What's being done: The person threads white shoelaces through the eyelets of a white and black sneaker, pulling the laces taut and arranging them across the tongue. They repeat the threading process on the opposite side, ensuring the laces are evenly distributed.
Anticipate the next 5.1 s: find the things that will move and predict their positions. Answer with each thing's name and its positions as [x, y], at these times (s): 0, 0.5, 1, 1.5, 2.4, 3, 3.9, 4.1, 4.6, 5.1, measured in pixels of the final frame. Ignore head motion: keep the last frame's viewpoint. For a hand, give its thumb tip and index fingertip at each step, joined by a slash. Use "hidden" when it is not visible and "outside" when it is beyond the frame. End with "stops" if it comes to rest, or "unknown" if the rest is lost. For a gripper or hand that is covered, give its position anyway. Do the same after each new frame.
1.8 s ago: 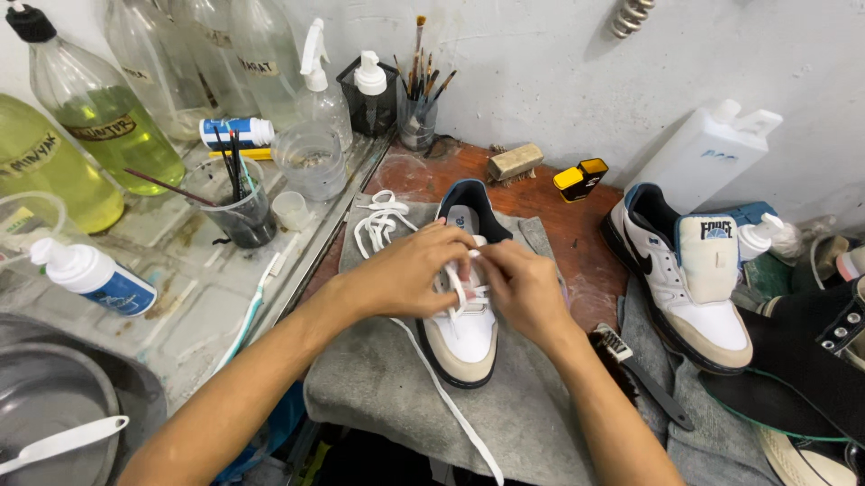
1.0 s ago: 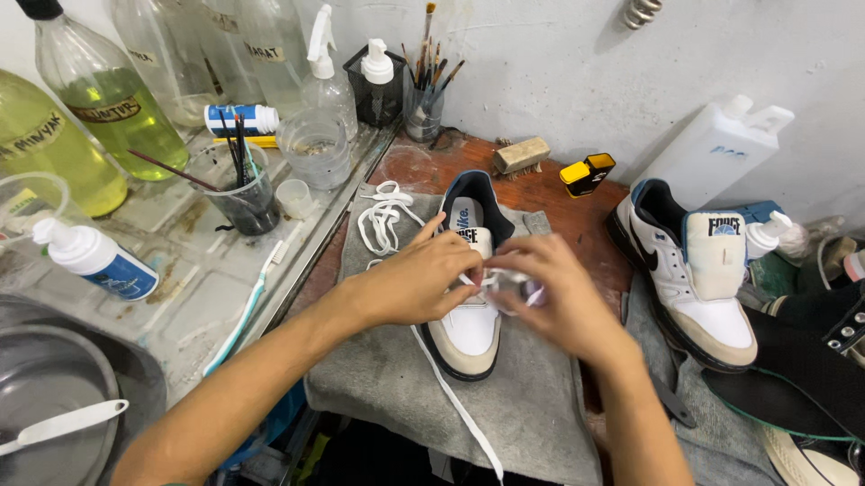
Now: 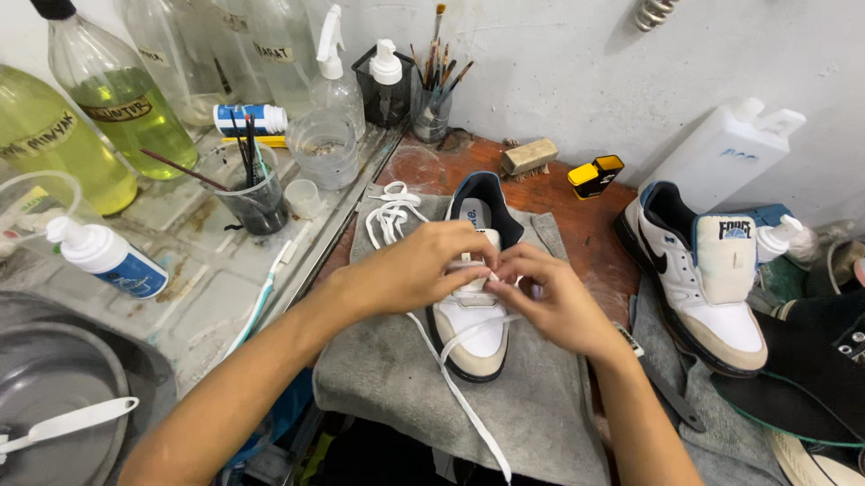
white shoelace: [476, 300] [487, 296] [496, 297] [497, 306] [502, 306] [505, 295] [449, 306] [450, 304] [498, 279] [474, 303]
left hand: [487, 272]/[489, 270] [484, 268]/[491, 271] [496, 264]/[499, 259] [491, 252]/[497, 248] [499, 260]/[503, 258] [439, 204]/[452, 196] [449, 287]/[451, 279] [453, 288]/[451, 280] [451, 290]/[449, 287] [450, 293]/[450, 288]
right hand: [490, 290]/[487, 288] [505, 297]/[502, 303] [496, 290]/[493, 295] [501, 309]/[498, 316] [494, 292]/[491, 285] [619, 439]/[596, 446] [465, 288]/[459, 279] [464, 289]/[458, 277] [606, 219]/[608, 224] [478, 276]/[482, 272]

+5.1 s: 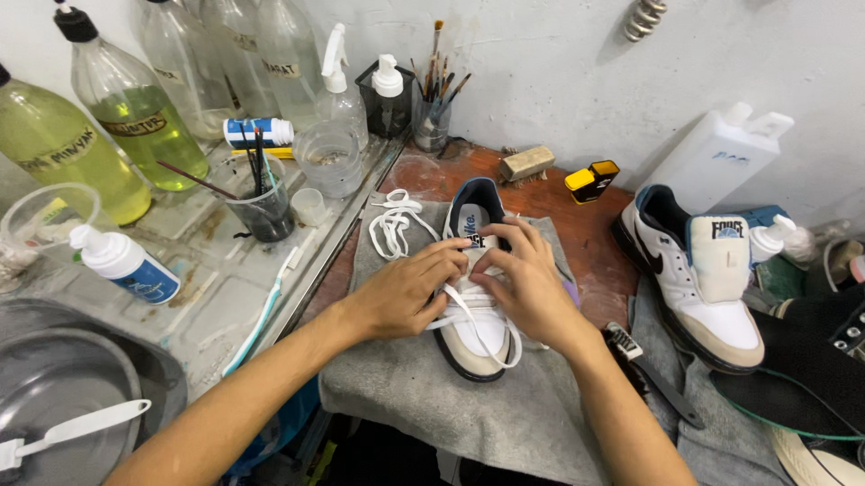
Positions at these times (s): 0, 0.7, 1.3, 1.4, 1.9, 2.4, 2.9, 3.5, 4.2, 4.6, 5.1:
white shoelace: [473, 302] [509, 272] [507, 274] [506, 273] [502, 275] [510, 282] [483, 295] [486, 282] [491, 278] [511, 276] [536, 308]
left hand: [450, 293]/[450, 288] [457, 283]/[465, 275] [459, 297]/[458, 292] [456, 286]/[460, 282] [474, 301]/[447, 297] [476, 314]/[463, 278] [480, 278]/[477, 270] [474, 261]/[476, 257] [492, 276]/[500, 252] [492, 292]/[509, 276] [521, 327]/[500, 336]
right hand: [476, 277]/[481, 273] [673, 210]/[669, 209] [606, 216]/[603, 214] [618, 215]/[613, 213] [637, 214]/[626, 217] [703, 213]/[700, 225] [499, 277]/[501, 270] [501, 286]/[515, 285] [542, 255]/[544, 252] [594, 230]/[590, 219] [642, 214]/[646, 210]

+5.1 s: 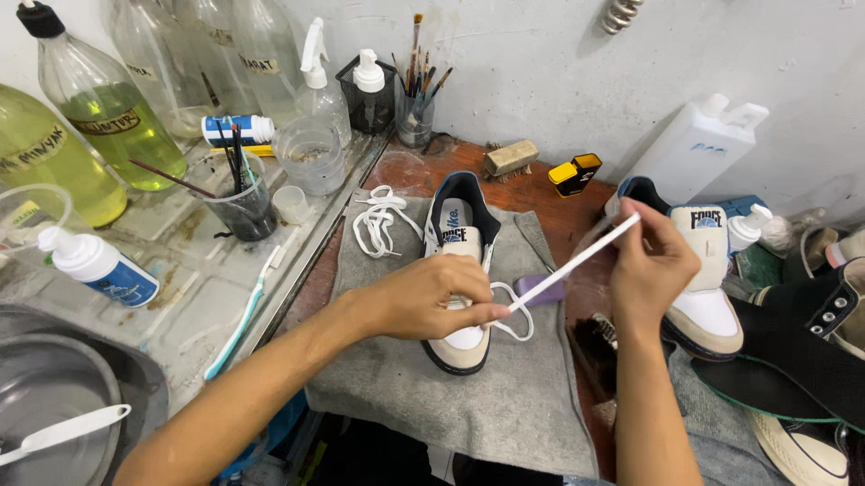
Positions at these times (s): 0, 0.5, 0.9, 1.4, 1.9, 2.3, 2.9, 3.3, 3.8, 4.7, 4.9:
white shoelace: [520, 300] [528, 321] [511, 296] [501, 298] [489, 295] [488, 296] [477, 294] [466, 274] [465, 285] [457, 268] [459, 266]
left hand: [505, 318]/[484, 329] [506, 324]/[494, 336] [497, 277]/[513, 269] [485, 263]/[494, 257] [474, 263]/[478, 257] [475, 266]/[479, 259] [473, 263]/[474, 261] [331, 125]/[324, 128] [474, 264]/[470, 261] [415, 181]/[416, 181] [450, 222]/[448, 210]
right hand: [623, 204]/[626, 199] [676, 205]/[664, 203] [521, 259]/[514, 254] [501, 266]/[503, 254] [497, 265]/[498, 257] [489, 263]/[491, 256] [472, 262]/[475, 244] [488, 266]/[493, 267] [489, 283]/[497, 275] [487, 276]/[485, 257] [476, 259]/[474, 245]

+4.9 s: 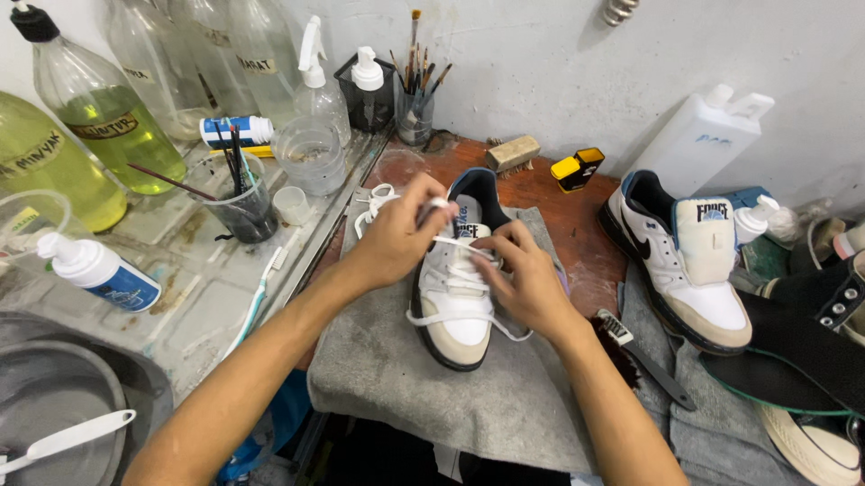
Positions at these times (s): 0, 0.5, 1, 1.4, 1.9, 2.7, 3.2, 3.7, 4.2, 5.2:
white shoelace: [459, 265] [472, 277] [500, 271] [485, 271] [462, 265] [474, 278] [467, 272] [467, 274] [465, 264] [471, 271]
left hand: [449, 220]/[447, 207] [469, 289]/[483, 268] [464, 287]/[469, 280] [469, 249]/[473, 245] [447, 226]/[455, 216] [471, 260]/[483, 262] [455, 239]/[474, 237] [451, 256]/[471, 252] [445, 216]/[472, 215] [466, 247]/[473, 248]
right hand: [477, 257]/[474, 242] [503, 236]/[500, 256] [670, 203]/[642, 233] [638, 208]/[636, 215] [494, 257]/[491, 269] [498, 268]/[495, 266] [499, 274]/[494, 277] [503, 273]/[503, 286] [511, 273]/[504, 279] [515, 277]/[510, 285]

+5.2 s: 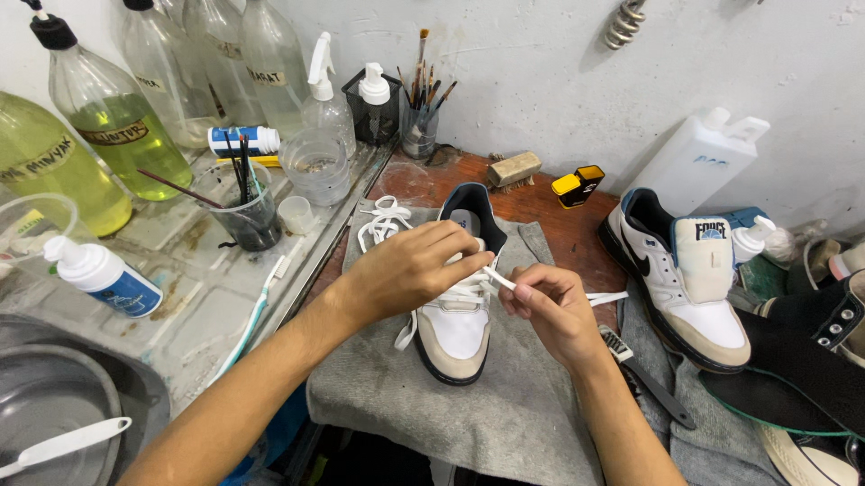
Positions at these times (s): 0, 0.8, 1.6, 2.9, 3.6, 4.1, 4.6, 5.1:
white shoelace: [476, 283] [479, 292] [473, 285] [436, 291] [439, 290] [440, 292] [447, 292] [467, 282]
left hand: [471, 259]/[478, 261] [474, 273]/[486, 276] [454, 255]/[470, 254] [426, 254]/[431, 238] [429, 276]/[429, 271] [427, 274]/[435, 265] [425, 282]/[427, 272] [420, 286]/[420, 272]
right hand: [518, 290]/[513, 298] [487, 293]/[483, 297] [496, 290]/[494, 301] [447, 276]/[447, 272] [448, 276]/[446, 274] [448, 277]/[446, 272] [451, 276]/[453, 274] [526, 226]/[527, 225]

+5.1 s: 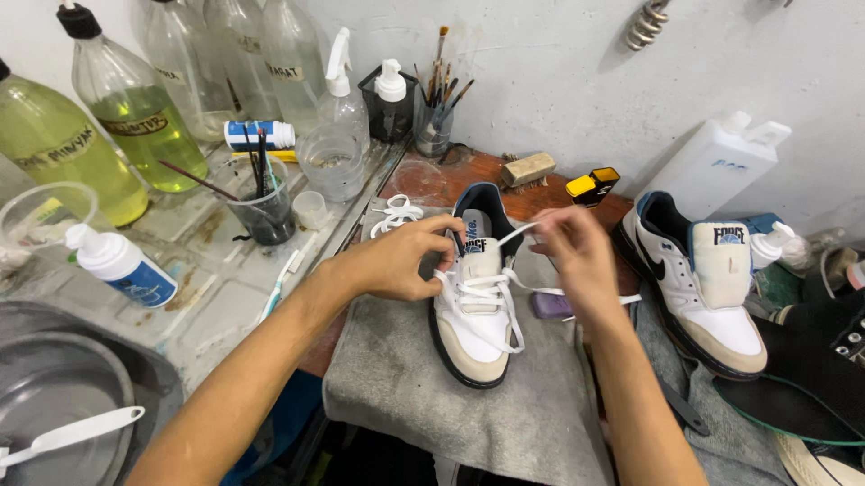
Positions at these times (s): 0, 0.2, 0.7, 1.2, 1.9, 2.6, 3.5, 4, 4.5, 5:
white and black sneaker: [474, 285] [477, 284] [477, 285] [478, 286] [480, 285] [482, 299] [480, 305] stops
white shoelace: [484, 281] [496, 278] [479, 288] [495, 280] [484, 284] [486, 289] [493, 292] [485, 292] [475, 287] [390, 254]
left hand: [437, 283]/[438, 268] [439, 280]/[440, 273] [444, 287]/[445, 272] [449, 285]/[449, 271] [463, 270]/[450, 258] [475, 268]/[467, 250] [469, 287]/[478, 282] [473, 292]/[482, 286] [444, 294]/[447, 269] [182, 180]/[183, 140]
right hand: [545, 226]/[546, 225] [682, 206]/[687, 213] [485, 271]/[490, 268] [600, 216]/[603, 222] [494, 269]/[496, 267] [504, 262]/[509, 265] [502, 263]/[507, 257] [500, 255]/[503, 247] [487, 256]/[490, 250] [494, 250]/[495, 251]

